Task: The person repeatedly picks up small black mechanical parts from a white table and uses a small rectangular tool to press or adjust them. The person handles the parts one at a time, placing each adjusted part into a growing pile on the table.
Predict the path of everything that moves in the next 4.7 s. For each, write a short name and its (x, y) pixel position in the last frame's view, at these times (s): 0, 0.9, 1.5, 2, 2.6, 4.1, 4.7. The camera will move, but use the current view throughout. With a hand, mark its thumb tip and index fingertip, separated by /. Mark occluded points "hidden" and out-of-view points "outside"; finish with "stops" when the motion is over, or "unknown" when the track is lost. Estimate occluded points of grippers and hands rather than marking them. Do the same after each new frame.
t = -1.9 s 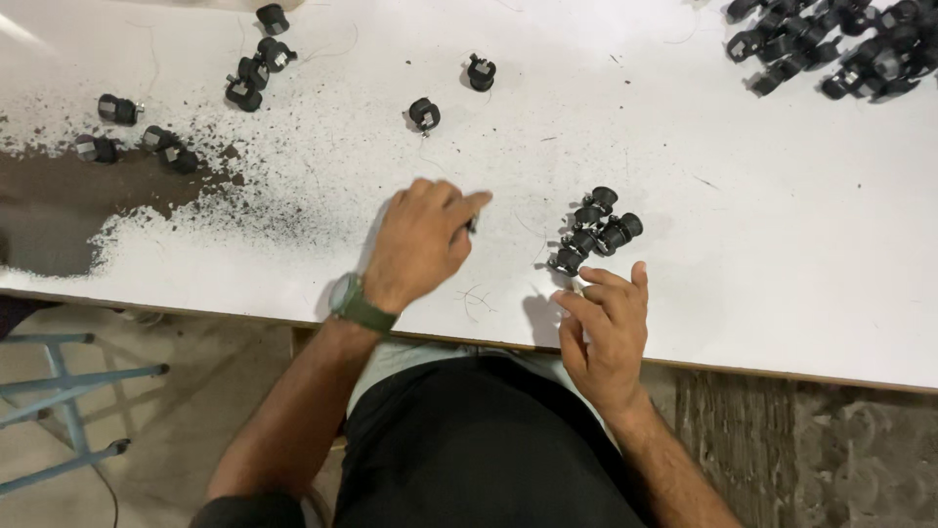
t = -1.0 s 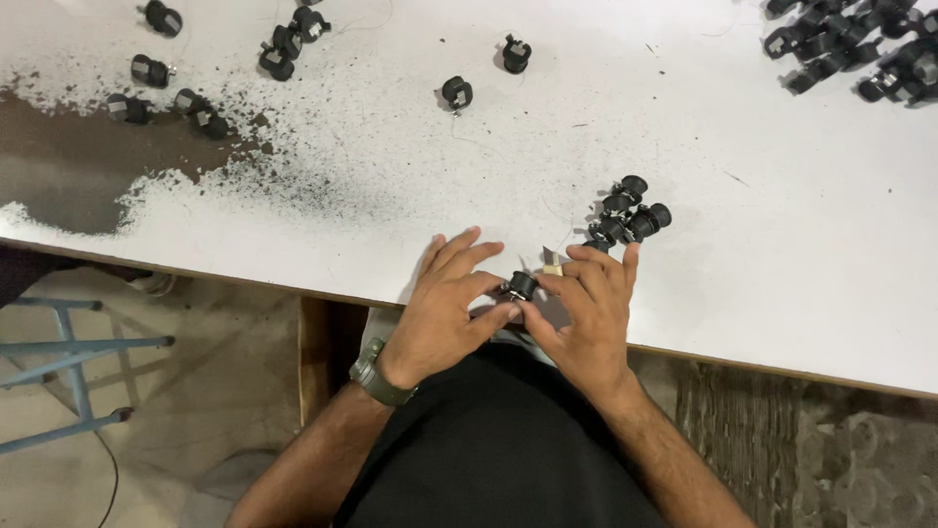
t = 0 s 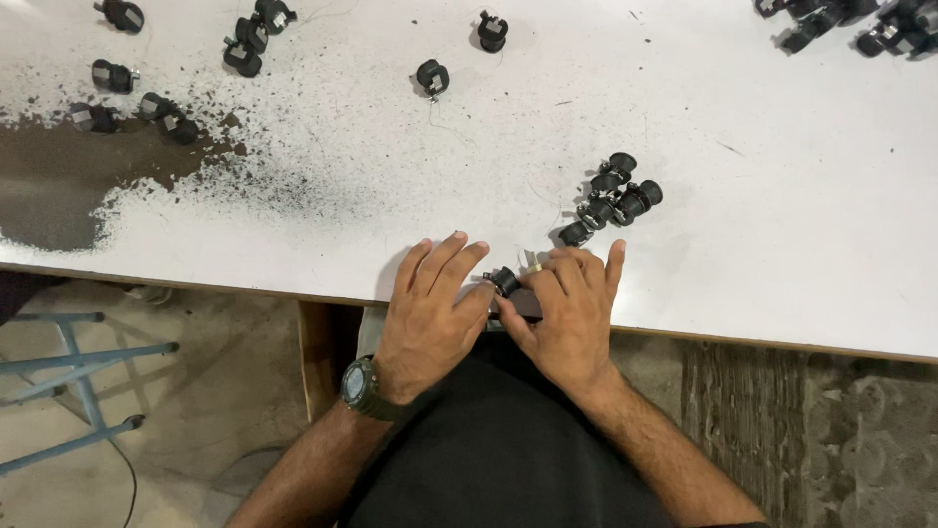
small rectangular blade tool: (532, 264) (520, 297) hidden hidden (529, 262) hidden hidden
small black spool part: (504, 280) (505, 280) (501, 282) (502, 279) (499, 280) (513, 283) (602, 198)
bunch of black spool parts: (613, 197) (613, 197) (613, 197) (613, 197) (613, 197) (613, 197) (628, 179)
left hand: (487, 303)/(486, 291) (494, 302)/(494, 300) (489, 297)/(487, 293) (486, 299)/(490, 291) (476, 298)/(476, 286) (496, 296)/(487, 294) (467, 76)/(452, 43)
right hand: (502, 303)/(526, 281) (510, 320)/(512, 303) (513, 318)/(510, 314) (512, 309)/(505, 303) (500, 298)/(516, 273) (516, 310)/(513, 302) (587, 247)/(580, 234)

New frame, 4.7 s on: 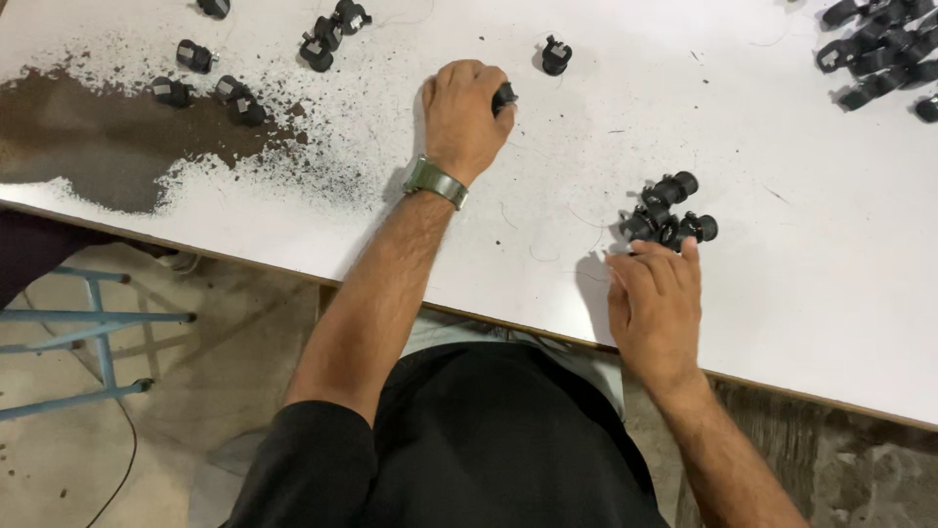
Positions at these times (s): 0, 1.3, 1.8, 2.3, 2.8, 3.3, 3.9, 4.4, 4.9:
small rectangular blade tool: hidden (565, 284) (563, 286) (553, 321) (544, 322) (543, 329) (561, 304) (576, 284) (557, 283)
small black spool part: (503, 97) (541, 297) (537, 299) (537, 299) (535, 299) (533, 301) (534, 303) (535, 300) (529, 305)
bunch of black spool parts: (671, 214) (715, 171) stops
left hand: (522, 96)/(513, 62) (515, 313)/(518, 300) (518, 327)/(521, 311) (517, 323)/(515, 307) (516, 320)/(519, 312) (517, 316)/(518, 306) (517, 319)/(520, 312) (512, 317)/(508, 281) (506, 313)/(506, 302)
right hand: (618, 275)/(613, 261) (543, 320)/(560, 300) (533, 321)/(556, 300) (552, 337)/(557, 325) (540, 333)/(548, 322) (539, 334)/(544, 324) (540, 332)/(540, 331) (551, 321)/(564, 297) (529, 325)/(544, 298)

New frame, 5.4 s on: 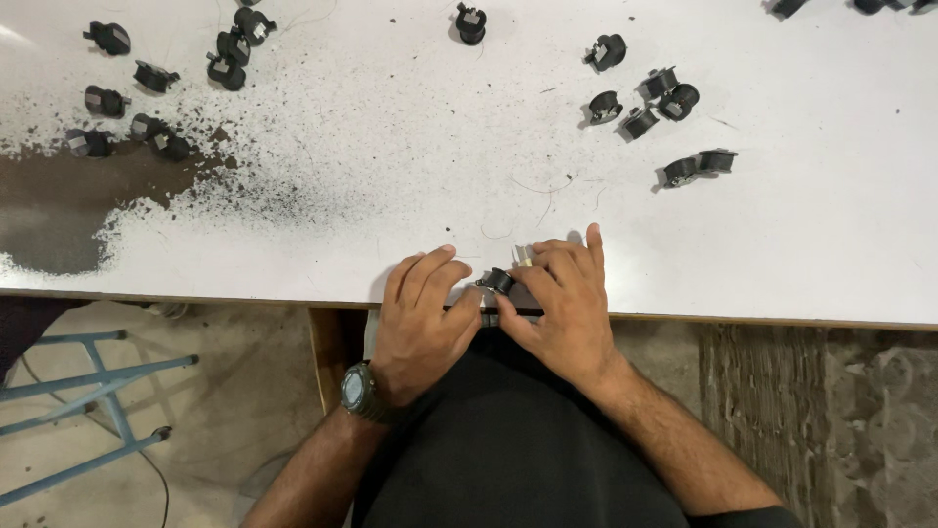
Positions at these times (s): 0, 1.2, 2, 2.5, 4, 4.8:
small rectangular blade tool: (522, 255) (521, 303) (562, 264) (587, 240) (544, 269) (525, 303)
small black spool part: (497, 282) (505, 277) (506, 280) (575, 222) (675, 124) (675, 124)
small black spool part: (469, 23) (469, 23) (469, 23) (469, 23) (506, 269) (507, 270)
left hand: (476, 302)/(472, 294) (485, 284)/(482, 277) (487, 289)/(486, 290) (493, 201)/(482, 200) (493, 292)/(489, 280) (492, 291)/(491, 282)
right hand: (502, 301)/(513, 274) (515, 314)/(518, 295) (516, 312)/(514, 299) (582, 249)/(588, 234) (534, 290)/(534, 277) (520, 304)/(521, 294)

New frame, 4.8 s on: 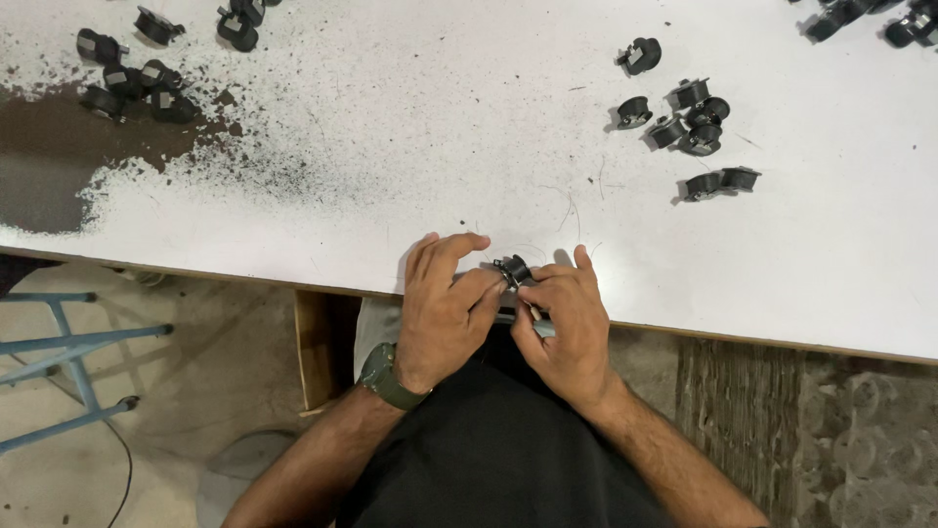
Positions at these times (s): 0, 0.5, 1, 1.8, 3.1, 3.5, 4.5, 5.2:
small rectangular blade tool: (528, 304) (539, 286) (551, 268) (535, 251) (523, 304) (522, 302) (467, 309) (507, 301)
small black spool part: (514, 270) (511, 270) (511, 264) (505, 275) (513, 275) (512, 276) (690, 159) (690, 159)
bunch of black spool parts: (157, 73) (157, 73) (157, 73) (157, 73) (157, 73) (157, 73) (149, 65) (358, 54)
left hand: (495, 289)/(496, 280) (494, 287)/(497, 278) (488, 261)/(484, 247) (478, 278)/(479, 272) (495, 291)/(484, 291) (496, 290)/(485, 288) (130, 12)/outside outside
right hand: (522, 305)/(525, 295) (521, 300)/(518, 295) (540, 291)/(537, 280) (506, 296)/(521, 264) (521, 315)/(523, 298) (522, 309)/(521, 296) (467, 316)/(471, 302) (505, 304)/(506, 297)

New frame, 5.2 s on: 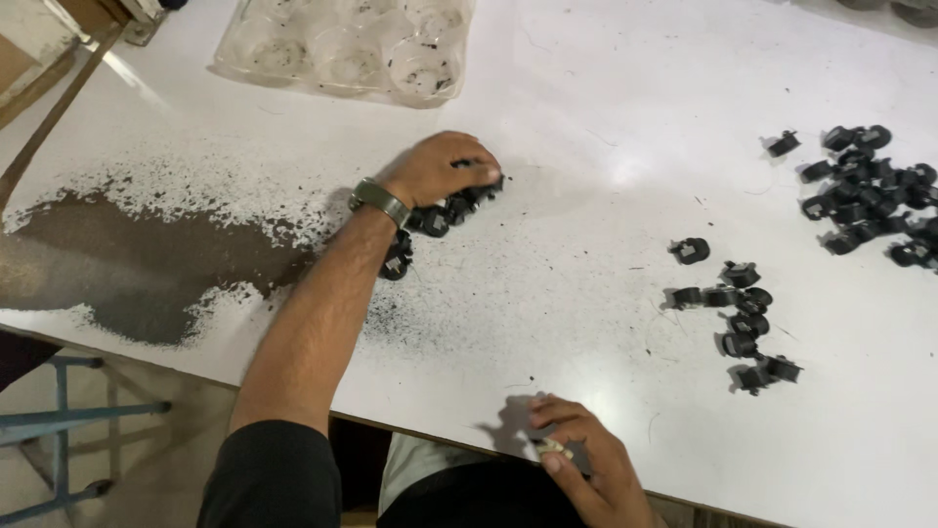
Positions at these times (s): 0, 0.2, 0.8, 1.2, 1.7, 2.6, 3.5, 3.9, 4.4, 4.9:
small rectangular blade tool: (548, 446) (602, 383) (692, 236) (669, 383) (602, 417) (577, 387) (575, 449) (574, 451) (573, 460) (575, 428)
small black spool part: hidden hidden hidden (482, 347) (513, 369) (557, 404) (562, 416) stops
bunch of black spool parts: (443, 210) (497, 269) (523, 286) (548, 293) stops
left hand: (515, 178)/(508, 169) (559, 256)/(551, 242) (458, 283)/(446, 245) (467, 329)/(482, 286) (507, 381)/(516, 350) (533, 429)/(555, 404) (537, 435)/(540, 421) (542, 438)/(545, 433) (539, 430)/(541, 425) (537, 432)/(542, 425)
right hand: (546, 449)/(547, 442) (602, 392)/(609, 380) (689, 234)/(695, 220) (666, 391)/(667, 385) (599, 450)/(597, 432) (550, 427)/(567, 401) (566, 450)/(576, 438) (563, 448)/(572, 440) (563, 454)/(574, 450) (557, 447)/(557, 441)

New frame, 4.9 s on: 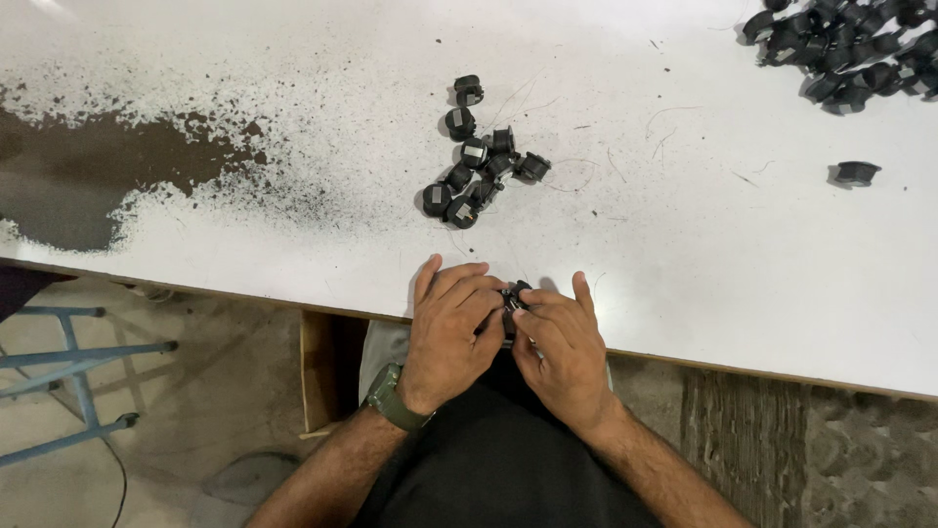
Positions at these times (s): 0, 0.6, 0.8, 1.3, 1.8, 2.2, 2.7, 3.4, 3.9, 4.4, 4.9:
small rectangular blade tool: (536, 306) (538, 271) (542, 273) (529, 278) (535, 315) (527, 327) (603, 246) (553, 263) (553, 271) (534, 323) (530, 329)
small black spool part: (516, 296) (519, 293) (516, 294) (510, 309) (517, 306) (520, 311) (600, 233) stops
small black spool part: (437, 199) (437, 199) (437, 199) (437, 199) (437, 199) (437, 199) (475, 237) (527, 289) (525, 296) (519, 298) (518, 302)
left hand: (499, 314)/(503, 307) (500, 297)/(500, 286) (492, 302)/(490, 290) (493, 306)/(490, 295) (492, 316)/(484, 313) (502, 325)/(495, 318) (476, 223)/(450, 186) (500, 303)/(502, 253) (495, 316)/(501, 296) (498, 316)/(498, 306) (504, 312)/(504, 303)
right hand: (521, 327)/(517, 319) (512, 314)/(527, 283) (512, 316)/(528, 287) (509, 330)/(519, 299) (529, 335)/(526, 319) (526, 339)/(527, 327) (600, 256)/(603, 242) (519, 306)/(536, 276) (519, 312)/(539, 290) (529, 324)/(535, 312) (526, 329)/(532, 319)

